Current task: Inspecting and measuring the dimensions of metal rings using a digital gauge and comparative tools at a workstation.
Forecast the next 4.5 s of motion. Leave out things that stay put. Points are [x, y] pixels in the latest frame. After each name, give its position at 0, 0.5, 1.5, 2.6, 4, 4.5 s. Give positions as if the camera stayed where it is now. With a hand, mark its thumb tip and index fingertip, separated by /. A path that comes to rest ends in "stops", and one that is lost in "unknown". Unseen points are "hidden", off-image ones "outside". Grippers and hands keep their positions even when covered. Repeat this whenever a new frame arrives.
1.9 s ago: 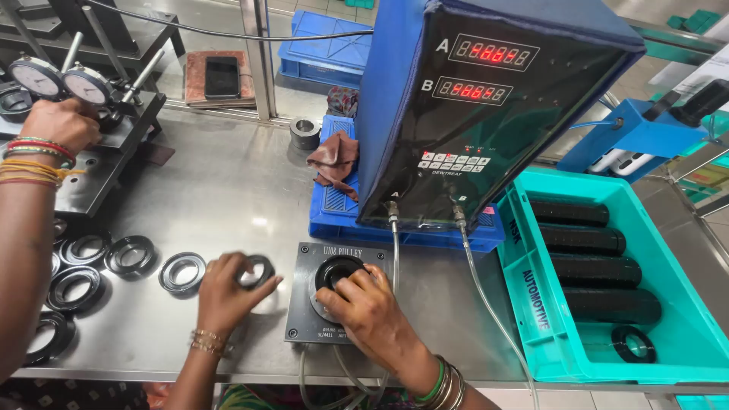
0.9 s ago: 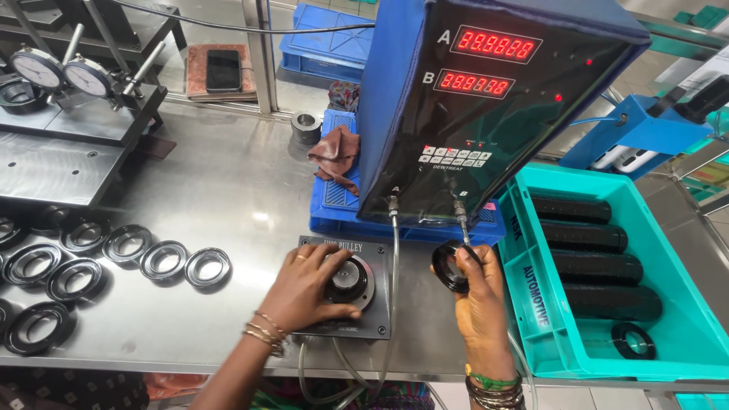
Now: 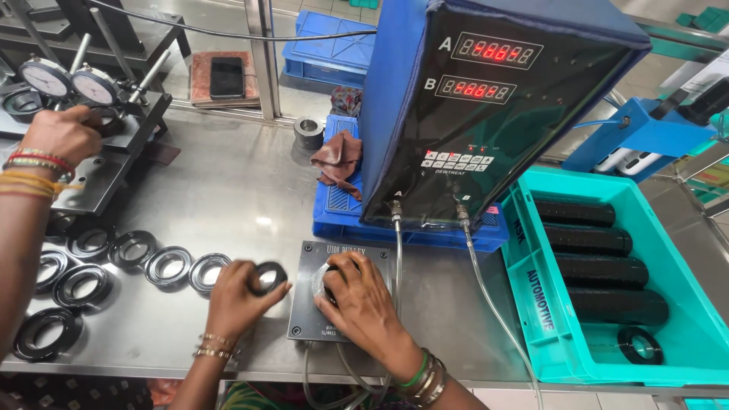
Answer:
black metal ring: [268, 277] [215, 210] stops
black metal ring: [342, 279] [345, 283] [353, 260] [194, 272] stops
black metal ring: hidden hidden [434, 273] [355, 281] [350, 277] [242, 271]
black metal ring: hidden hidden hidden hidden [689, 294] [375, 260]
left hand: [287, 288]/[253, 290] [262, 260]/[248, 245] [370, 286]/[341, 262] [306, 268]/[292, 250] [369, 295]/[347, 254] [267, 282]/[242, 262]
right hand: [319, 296]/[329, 281] [571, 297]/[572, 310] [435, 272]/[445, 259] [667, 295]/[705, 300] [677, 288]/[693, 295] [366, 289]/[375, 275]

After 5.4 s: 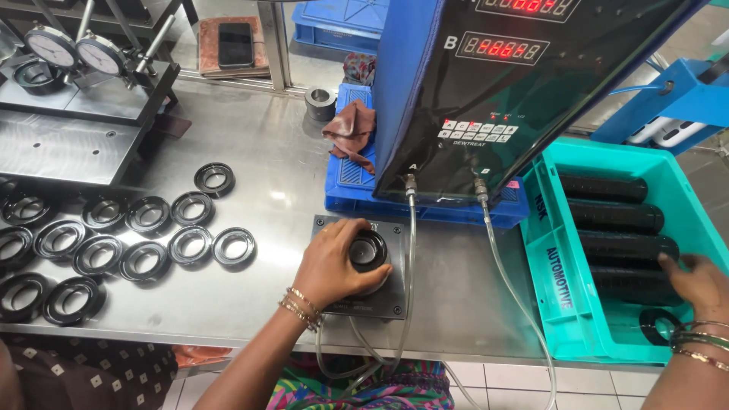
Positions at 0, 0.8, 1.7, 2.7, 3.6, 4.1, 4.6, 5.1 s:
black metal ring: [364, 251] [364, 250] [361, 237] [241, 225] stops
black metal ring: [666, 251] [687, 276] [435, 251] [350, 256] [359, 258] [358, 258] [284, 229] [245, 268]
black metal ring: hidden [698, 289] [448, 249] [414, 242] [462, 259] [450, 260] [356, 254] [353, 260]
left hand: [388, 270]/[366, 229] [381, 293]/[364, 230] [382, 263]/[352, 240] [374, 270]/[356, 225] [377, 287]/[356, 227] [377, 292]/[360, 233] [310, 238]/[273, 244] [281, 279]/[275, 254]
right hand: [660, 255]/[686, 258] [708, 276]/[728, 271] [439, 253]/[448, 225] [415, 251]/[424, 229] [487, 243]/[485, 243] [471, 243]/[469, 242] [332, 270]/[349, 254] [585, 203]/[602, 206]

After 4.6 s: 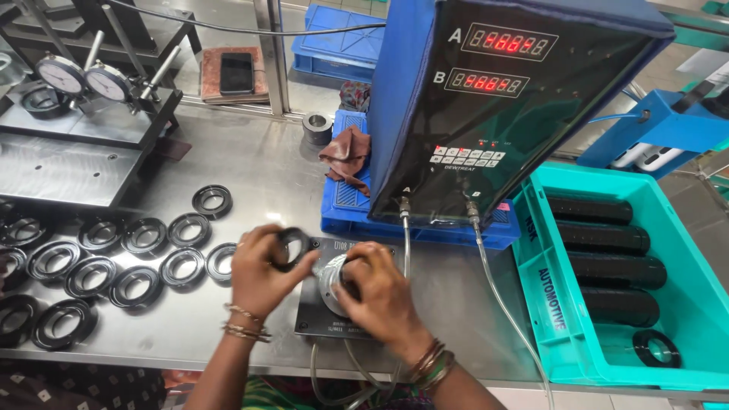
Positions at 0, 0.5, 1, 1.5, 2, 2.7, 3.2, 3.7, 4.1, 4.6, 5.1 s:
black metal ring: [223, 263] [227, 259] [210, 241] stops
black metal ring: [290, 248] [250, 287] [205, 283] stops
black metal ring: [358, 273] [355, 279] [355, 279] [356, 281] [359, 268] [265, 257] [242, 216] stops
black metal ring: hidden hidden hidden [657, 309] [480, 287] [330, 278] [335, 284] [348, 284] [302, 246] [275, 285] [236, 257]
black metal ring: hidden hidden hidden [665, 312] [490, 276] [371, 269] [465, 270] [452, 271] [360, 272] [351, 274] [348, 281]
black metal ring: hidden hidden hidden [676, 316] [508, 273] [388, 266] [485, 267] [471, 268] [381, 267] [361, 264] [424, 264]
left hand: [314, 257]/[278, 263] [284, 298]/[279, 273] [335, 266]/[325, 244] [344, 310]/[342, 252] [375, 289]/[344, 274] [286, 269]/[262, 261] [373, 308]/[358, 249] [376, 309]/[364, 255] [343, 253]/[306, 250] [302, 296]/[279, 282] [290, 248]/[271, 236]
right hand: [336, 289]/[352, 273] [578, 222]/[595, 225] [620, 282]/[639, 285] [663, 289]/[671, 301] [484, 282]/[501, 253] [360, 291]/[362, 262] [477, 266]/[488, 250] [460, 271]/[472, 253] [364, 286]/[372, 263] [341, 303]/[328, 289] [416, 260]/[422, 244]

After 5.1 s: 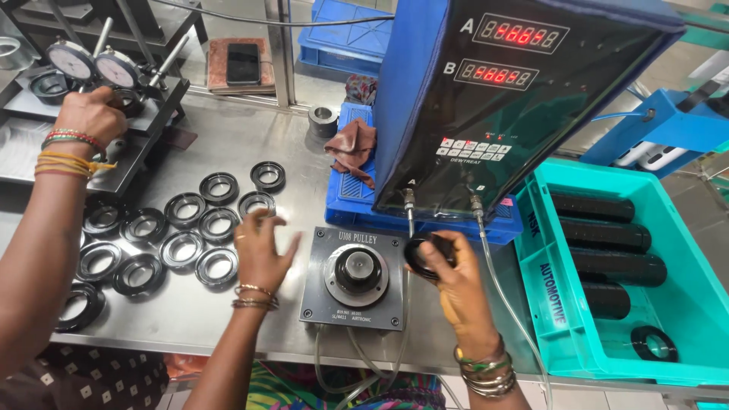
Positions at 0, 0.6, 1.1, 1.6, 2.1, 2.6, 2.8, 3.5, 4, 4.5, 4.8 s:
black metal ring: [257, 237] [228, 214] stops
black metal ring: [358, 269] [361, 269] [356, 239] [287, 266] [272, 224] [276, 219] stops
black metal ring: [429, 256] [466, 261] [419, 263] [359, 272] [360, 272] [360, 270] [363, 273] [273, 254] [247, 259] [244, 245] [244, 245]
black metal ring: hidden hidden hidden hidden hidden [636, 292] [638, 282] [363, 258] [358, 270] [360, 267] [365, 269]
black metal ring: hidden hidden hidden hidden hidden [651, 299] [656, 289] [367, 248] [402, 260] [470, 261] [458, 262]
black metal ring: hidden hidden hidden hidden hidden [665, 306] [672, 297] [372, 243] [423, 257] [483, 260] [472, 262]
left hand: [300, 236]/[281, 224] [354, 301]/[347, 242] [377, 259]/[342, 247] [307, 276]/[280, 265] [288, 240]/[273, 227] [362, 303]/[356, 237] [371, 312]/[365, 250] [297, 259]/[265, 261] [274, 260]/[256, 242] [367, 306]/[358, 243] [382, 299]/[371, 250]
right hand: [424, 250]/[431, 235] [486, 248]/[486, 245] [402, 259]/[419, 251] [366, 282]/[381, 260] [609, 287]/[618, 297] [667, 284]/[676, 279] [677, 287]/[694, 275] [345, 291]/[341, 257] [399, 263]/[415, 241] [476, 259]/[492, 243] [465, 258]/[478, 243]

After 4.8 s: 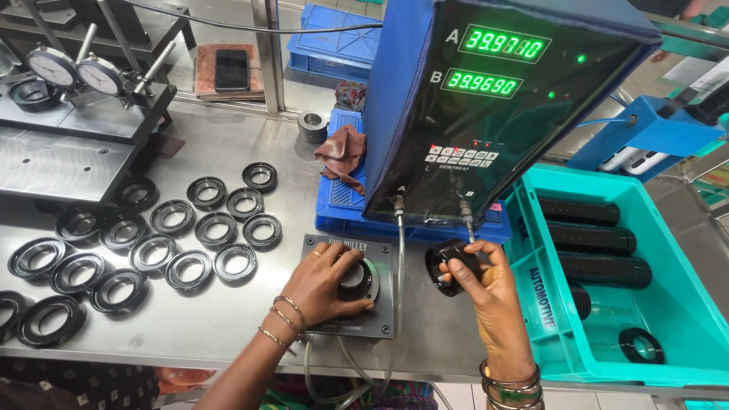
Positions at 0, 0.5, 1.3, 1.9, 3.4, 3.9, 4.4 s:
black metal ring: [352, 278] [277, 236] [238, 225] stops
black metal ring: [445, 269] [346, 269] [348, 276] [355, 281] [261, 268] [168, 269] [168, 269]
black metal ring: [461, 266] [359, 258] [450, 262] [438, 271] [352, 275] [352, 280] [282, 246]
black metal ring: hidden hidden hidden hidden hidden [599, 277] [349, 273]
black metal ring: hidden hidden hidden hidden hidden [614, 282] [357, 260]
black metal ring: hidden hidden hidden hidden hidden [630, 287] [364, 248]
left hand: [371, 306]/[360, 256] [304, 247]/[266, 248] [371, 288]/[350, 260] [369, 309]/[360, 255] [280, 282]/[265, 259] [371, 305]/[354, 258] [309, 251]/[273, 236]
right hand: [453, 264]/[466, 249] [339, 294]/[343, 269] [451, 250]/[465, 249] [432, 263]/[449, 264] [578, 287]/[584, 281] [636, 275]/[653, 264] [343, 289]/[357, 251]

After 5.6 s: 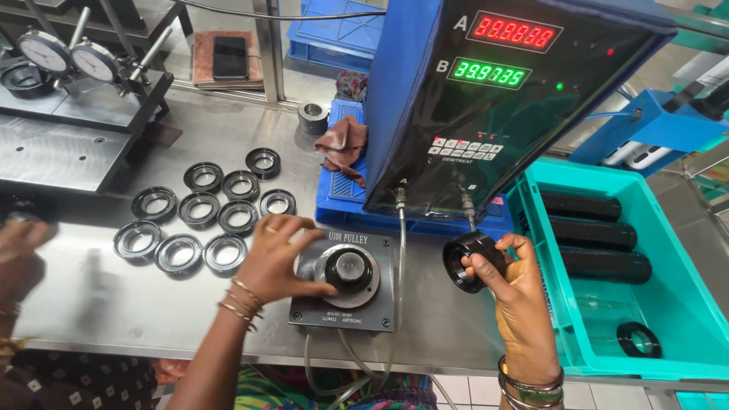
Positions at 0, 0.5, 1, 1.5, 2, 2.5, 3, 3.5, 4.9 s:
black metal ring: [347, 269] [357, 267] [269, 269] [257, 230] stops
black metal ring: [466, 263] [434, 256] [347, 271] [350, 270] [354, 273] [283, 227] [273, 271] [269, 243] [269, 243]
black metal ring: [484, 260] [450, 257] [351, 262] [440, 254] [454, 258] [347, 269] [347, 271] [356, 276] [273, 276]
black metal ring: hidden hidden hidden hidden hidden hidden hidden [610, 267] [351, 271]
left hand: [333, 293]/[322, 234] [375, 288]/[358, 247] [287, 274]/[256, 274] [327, 256]/[308, 232] [365, 312]/[357, 249] [308, 241]/[270, 241] [289, 291]/[268, 282] [385, 298]/[373, 249] [296, 281]/[283, 255]
right hand: [476, 260]/[498, 245] [433, 263]/[453, 243] [339, 298]/[336, 280] [441, 244]/[452, 236] [453, 247]/[467, 248] [325, 279]/[340, 266] [568, 263]/[564, 270] [625, 252]/[623, 252] [554, 266]/[555, 243]

